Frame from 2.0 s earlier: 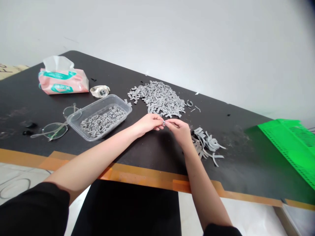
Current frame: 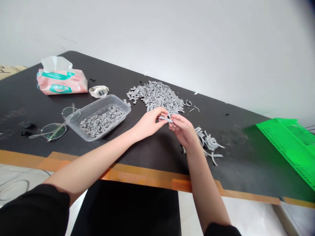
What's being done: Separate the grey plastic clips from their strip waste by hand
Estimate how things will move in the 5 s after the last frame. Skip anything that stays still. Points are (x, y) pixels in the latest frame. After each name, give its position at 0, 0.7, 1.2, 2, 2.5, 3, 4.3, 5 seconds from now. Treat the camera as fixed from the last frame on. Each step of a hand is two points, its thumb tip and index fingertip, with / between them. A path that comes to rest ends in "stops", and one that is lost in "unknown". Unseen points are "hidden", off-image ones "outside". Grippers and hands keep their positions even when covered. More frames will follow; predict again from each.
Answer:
right hand: (171, 121)/(171, 117) (170, 123)/(170, 120) (171, 121)/(172, 123) (173, 122)/(176, 126) (171, 124)/(172, 126) (172, 120)/(171, 121) (169, 124)/(172, 123) (167, 121)/(167, 119)

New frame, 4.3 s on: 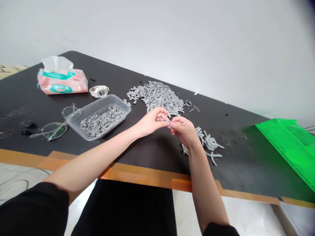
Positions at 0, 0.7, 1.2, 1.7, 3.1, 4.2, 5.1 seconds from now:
left hand: (169, 125)/(167, 115) (167, 125)/(166, 116) (168, 129)/(167, 121) (166, 120)/(165, 116) (169, 122)/(170, 123) (167, 119)/(165, 122) (168, 122)/(167, 120)
right hand: (169, 124)/(172, 123) (167, 121)/(167, 119) (168, 122)/(168, 123) (169, 123)/(166, 123) (170, 122)/(172, 122) (166, 122)/(163, 123) (169, 122)/(170, 123)

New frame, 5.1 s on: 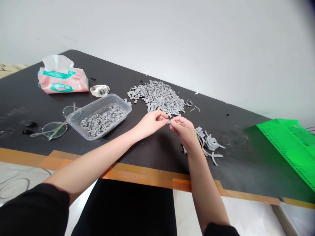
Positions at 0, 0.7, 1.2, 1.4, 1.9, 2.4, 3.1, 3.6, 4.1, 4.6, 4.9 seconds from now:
short grey strip with plastic clip: (169, 121) (169, 121) (167, 122) (166, 121) (163, 116) hidden hidden (172, 121) (172, 121) (166, 117) hidden
handful of small grey plastic clips: hidden hidden hidden hidden hidden hidden (108, 114) (125, 106) (142, 126) (154, 142) (154, 140)
left hand: (169, 121)/(168, 120) (169, 122)/(167, 123) (168, 123)/(163, 125) (167, 121)/(162, 125) (159, 115)/(162, 114) (107, 120)/(109, 118) (111, 114)/(104, 118) (133, 105)/(126, 111) (160, 133)/(155, 135) (161, 134)/(161, 137) (158, 125)/(160, 127)
right hand: (170, 121)/(171, 123) (168, 123)/(167, 122) (166, 123)/(165, 124) (165, 122)/(166, 122) (163, 119)/(166, 115) (163, 120)/(161, 118) (168, 121)/(166, 118) (184, 117)/(182, 113) (185, 119)/(182, 116) (166, 119)/(164, 117) (165, 109)/(161, 107)

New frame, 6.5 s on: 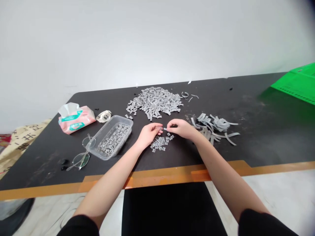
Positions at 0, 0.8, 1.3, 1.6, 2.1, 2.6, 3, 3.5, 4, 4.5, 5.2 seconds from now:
short grey strip with plastic clip: (166, 129) (162, 125) (162, 125) (161, 127) (163, 126) (161, 123) (163, 126) (163, 125) (164, 127) (163, 127) (160, 129)
right hand: (167, 129)/(168, 130) (163, 126)/(163, 127) (163, 127)/(166, 129) (162, 128)/(164, 129) (161, 127)/(163, 128) (164, 126)/(165, 124) (165, 127)/(165, 127) (163, 128)/(161, 124) (165, 127)/(165, 128) (165, 128)/(165, 129) (159, 131)/(165, 129)

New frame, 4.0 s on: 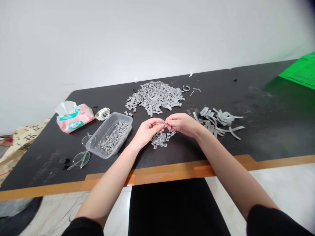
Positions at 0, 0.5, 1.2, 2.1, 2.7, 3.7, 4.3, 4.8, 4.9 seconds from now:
short grey strip with plastic clip: (165, 123) (164, 123) (161, 126) (162, 123) (160, 123) (162, 124) (159, 118) (161, 120) (161, 120)
left hand: (166, 125)/(165, 123) (165, 125)/(164, 123) (163, 127)/(165, 128) (161, 128)/(163, 127) (159, 127)/(161, 126) (160, 126)/(162, 125) (159, 119)/(161, 119) (162, 122)/(164, 122) (163, 123)/(164, 122)
right hand: (166, 123)/(166, 124) (166, 124)/(166, 125) (160, 128)/(166, 125) (163, 122)/(163, 121) (160, 126)/(158, 122) (164, 122)/(165, 118) (162, 123)/(162, 120) stops

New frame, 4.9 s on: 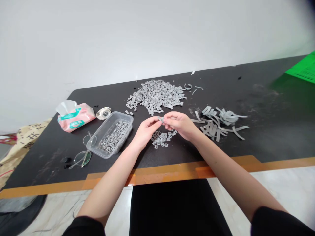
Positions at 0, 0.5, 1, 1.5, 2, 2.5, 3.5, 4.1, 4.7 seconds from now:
left hand: (163, 122)/(165, 121) (162, 123)/(164, 125) (159, 122)/(163, 116) (157, 121)/(161, 118) (159, 121)/(159, 122) (158, 122)/(159, 124) (163, 122)/(160, 125) (160, 121)/(160, 126) (156, 119)/(154, 112)
right hand: (162, 121)/(163, 121) (161, 125)/(167, 124) (162, 122)/(163, 123) (163, 119)/(166, 123) (161, 123)/(160, 126) (161, 123)/(163, 126) (163, 115)/(164, 125) (161, 123)/(163, 123) (177, 116)/(175, 117)

